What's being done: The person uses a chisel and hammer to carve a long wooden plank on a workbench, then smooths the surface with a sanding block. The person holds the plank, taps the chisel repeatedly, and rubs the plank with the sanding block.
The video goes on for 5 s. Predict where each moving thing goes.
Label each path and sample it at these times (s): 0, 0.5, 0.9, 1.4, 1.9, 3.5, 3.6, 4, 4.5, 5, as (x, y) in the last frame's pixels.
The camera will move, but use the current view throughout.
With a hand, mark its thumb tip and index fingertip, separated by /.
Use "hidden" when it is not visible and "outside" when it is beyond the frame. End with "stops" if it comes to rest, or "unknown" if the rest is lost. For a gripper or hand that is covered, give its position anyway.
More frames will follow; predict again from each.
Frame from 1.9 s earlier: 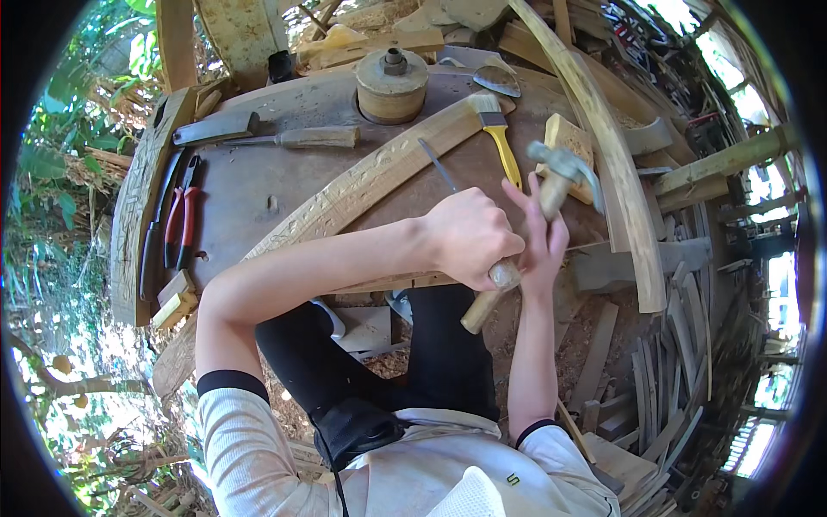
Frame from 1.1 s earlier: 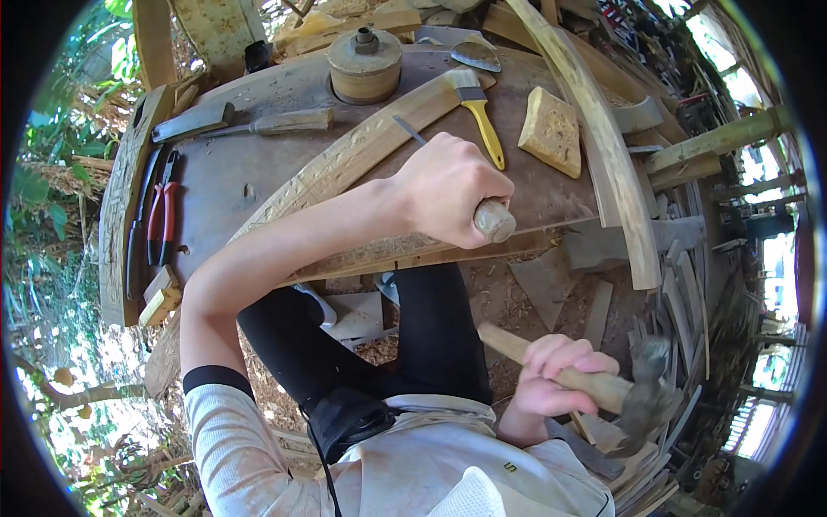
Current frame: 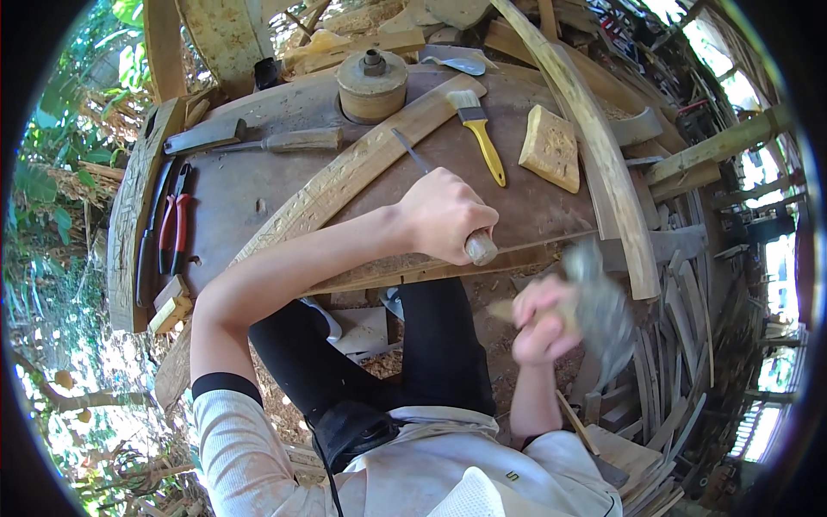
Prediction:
claw hammer with wooden handle: (581, 317) (455, 49) (441, 56) (518, 90) (595, 140) (530, 344) (511, 318) (524, 342) (505, 315) (504, 310)
right hand: (553, 322)/(537, 301) (453, 66)/(461, 72) (447, 74)/(457, 83) (529, 110)/(520, 80) (591, 160)/(590, 146) (496, 339)/(490, 348) (491, 331)/(486, 345) (504, 355)/(489, 333) (499, 341)/(480, 325) (499, 323)/(477, 325)

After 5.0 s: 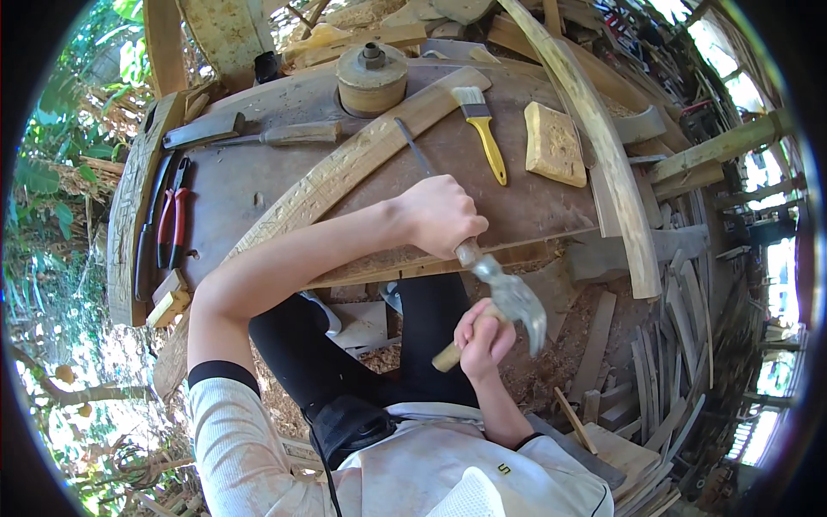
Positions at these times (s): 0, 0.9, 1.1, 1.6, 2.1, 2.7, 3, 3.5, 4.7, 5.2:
claw hammer with wooden handle: (504, 308) (511, 318) (513, 317) (566, 406) (511, 324) (524, 346) (531, 365) (523, 335) (551, 364) (522, 342)
narrow chisel with wooden handle: (438, 193) (438, 183) (446, 198) (456, 202) (451, 198) (449, 200) (454, 199) (447, 196) (457, 200) (449, 208)
left hand: (466, 241)/(463, 230) (457, 233)/(458, 219) (467, 247)/(466, 235) (476, 251)/(475, 239) (473, 246)/(473, 237) (471, 247)/(470, 236) (473, 247)/(471, 236) (472, 242)/(465, 230) (482, 243)/(483, 234) (474, 253)/(476, 244)
right hand: (499, 320)/(477, 321) (504, 327)/(480, 314) (504, 327)/(479, 315) (555, 431)/(540, 376) (500, 351)/(484, 331) (504, 356)/(488, 332) (511, 365)/(500, 339) (513, 344)/(495, 321) (538, 375)/(515, 348) (513, 369)/(495, 338)

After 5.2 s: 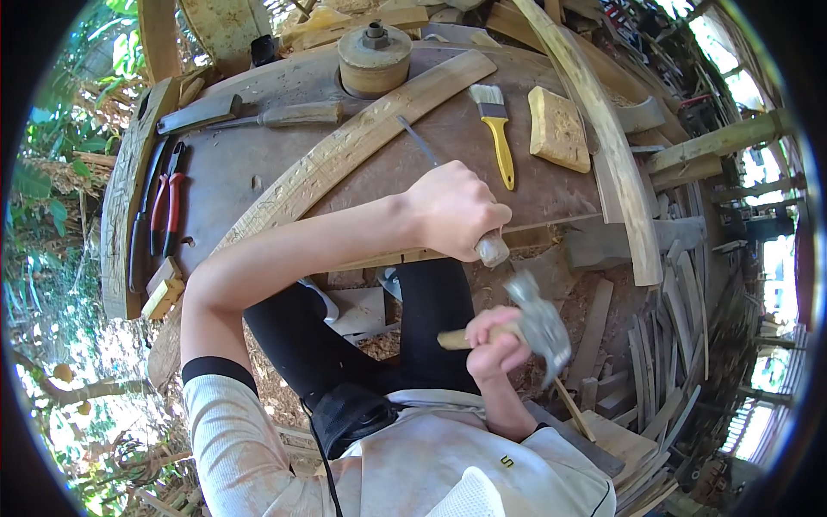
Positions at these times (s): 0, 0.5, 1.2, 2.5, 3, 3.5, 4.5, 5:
claw hammer with wooden handle: (527, 328) (519, 310) (532, 338) (525, 303) (535, 327) (558, 384) (515, 325) (545, 308)
narrow chisel with wooden handle: (454, 191) (454, 192) (459, 190) (458, 166) (455, 186) (454, 185) (452, 187) (478, 159)
left hand: (478, 237)/(481, 227) (475, 240)/(477, 230) (478, 244)/(478, 227) (486, 200)/(476, 191) (474, 231)/(477, 219) (471, 237)/(468, 218) (471, 236)/(468, 220) (518, 194)/(507, 185)
right hand: (519, 355)/(499, 324) (518, 334)/(503, 313) (506, 323)/(493, 312) (527, 311)/(499, 310) (536, 346)/(506, 325) (543, 413)/(523, 363) (504, 339)/(488, 318) (537, 313)/(512, 305)

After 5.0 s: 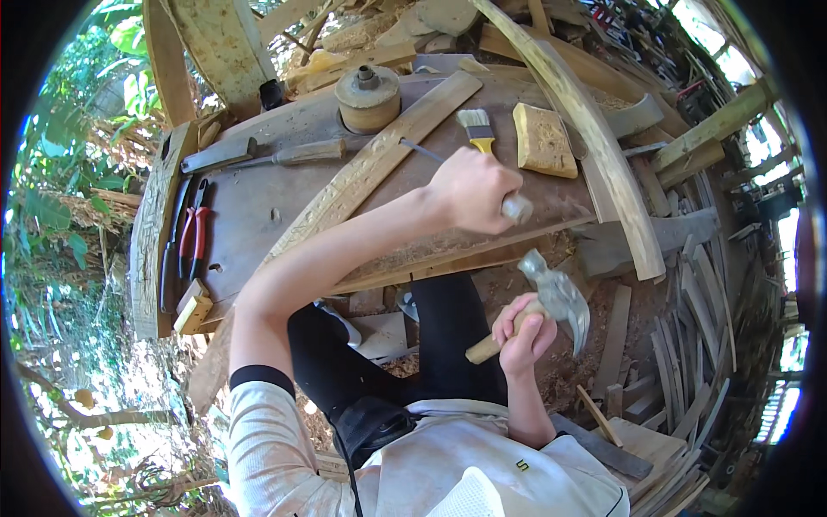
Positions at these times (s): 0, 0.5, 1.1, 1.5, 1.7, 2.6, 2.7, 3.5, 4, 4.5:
claw hammer with wooden handle: (543, 308) (507, 306) (496, 308) (505, 313) (505, 306) (492, 308) (496, 308) (490, 308) (475, 313) (467, 335)
narrow chisel with wooden handle: (465, 177) (432, 204) (433, 203) (385, 215) (385, 206) (435, 214) (449, 212) (391, 210) (394, 209) (385, 200)
left hand: (506, 204)/(494, 197) (467, 237)/(456, 217) (465, 205)/(459, 175) (416, 211)/(425, 209) (402, 213)/(409, 205) (477, 265)/(461, 223) (484, 260)/(462, 231) (416, 224)/(402, 230) (419, 217)/(405, 226) (409, 204)/(395, 211)
right hand: (534, 312)/(513, 309) (505, 314)/(485, 314) (493, 315)/(473, 317) (502, 319)/(480, 318) (505, 313)/(480, 316) (494, 314)/(469, 317) (494, 315)/(470, 317) (490, 315)/(466, 319) (476, 320)/(452, 324) (451, 351)/(443, 332)

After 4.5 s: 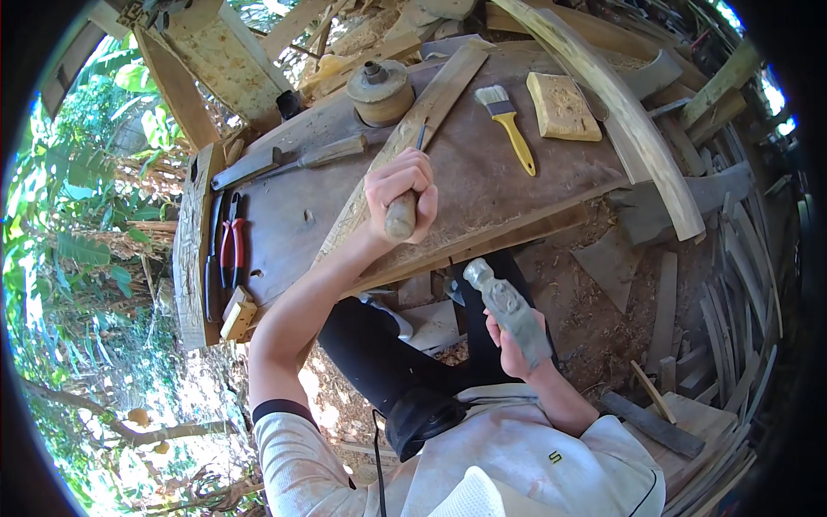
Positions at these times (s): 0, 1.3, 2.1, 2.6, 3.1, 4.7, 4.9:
claw hammer with wooden handle: (509, 313) (455, 293) (492, 311) (517, 306) (499, 305) (490, 366) (490, 369)
narrow chisel with wooden handle: (410, 186) (421, 178) (411, 206) (432, 201) (433, 196) (431, 177) (434, 176)
left hand: (434, 187)/(421, 195) (446, 177)/(434, 185) (436, 211)/(423, 219) (459, 206)/(446, 214) (459, 199)/(446, 206) (455, 181)/(444, 187) (455, 179)/(445, 186)
right hand: (494, 330)/(485, 312) (452, 321)/(467, 282) (484, 322)/(490, 291) (506, 321)/(510, 297) (489, 325)/(494, 294) (478, 376)/(482, 320) (480, 380)/(482, 321)

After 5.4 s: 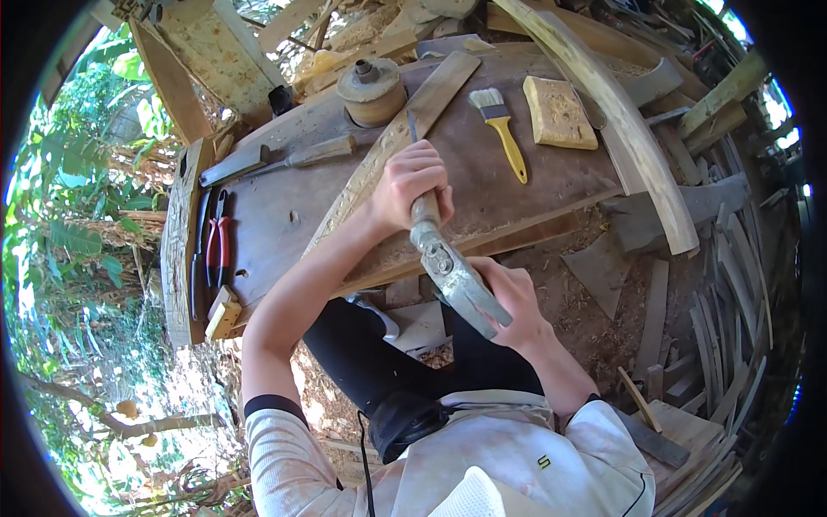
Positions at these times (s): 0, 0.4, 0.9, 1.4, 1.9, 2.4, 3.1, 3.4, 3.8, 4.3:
claw hammer with wooden handle: (457, 277) (476, 302) (475, 319) (459, 335) (479, 313) (457, 282) (485, 339) (462, 283) (498, 299) (519, 301)
narrow chisel with wooden handle: (420, 177) (426, 191) (423, 188) (416, 183) (422, 176) (423, 174) (429, 179) (427, 173) (431, 172) (425, 196)
left hand: (446, 195)/(432, 195) (454, 206)/(437, 206) (451, 196)/(438, 200) (440, 182)/(429, 189) (444, 181)/(433, 186) (445, 171)/(435, 176) (452, 178)/(441, 186) (452, 176)/(440, 179) (452, 175)/(443, 182) (452, 203)/(436, 207)
right hand: (460, 310)/(465, 278) (469, 313)/(468, 285) (465, 329)/(468, 296) (450, 337)/(460, 294) (464, 300)/(472, 275) (457, 297)/(460, 271) (468, 341)/(478, 304) (465, 297)/(474, 274) (478, 306)/(485, 281) (502, 316)/(504, 303)

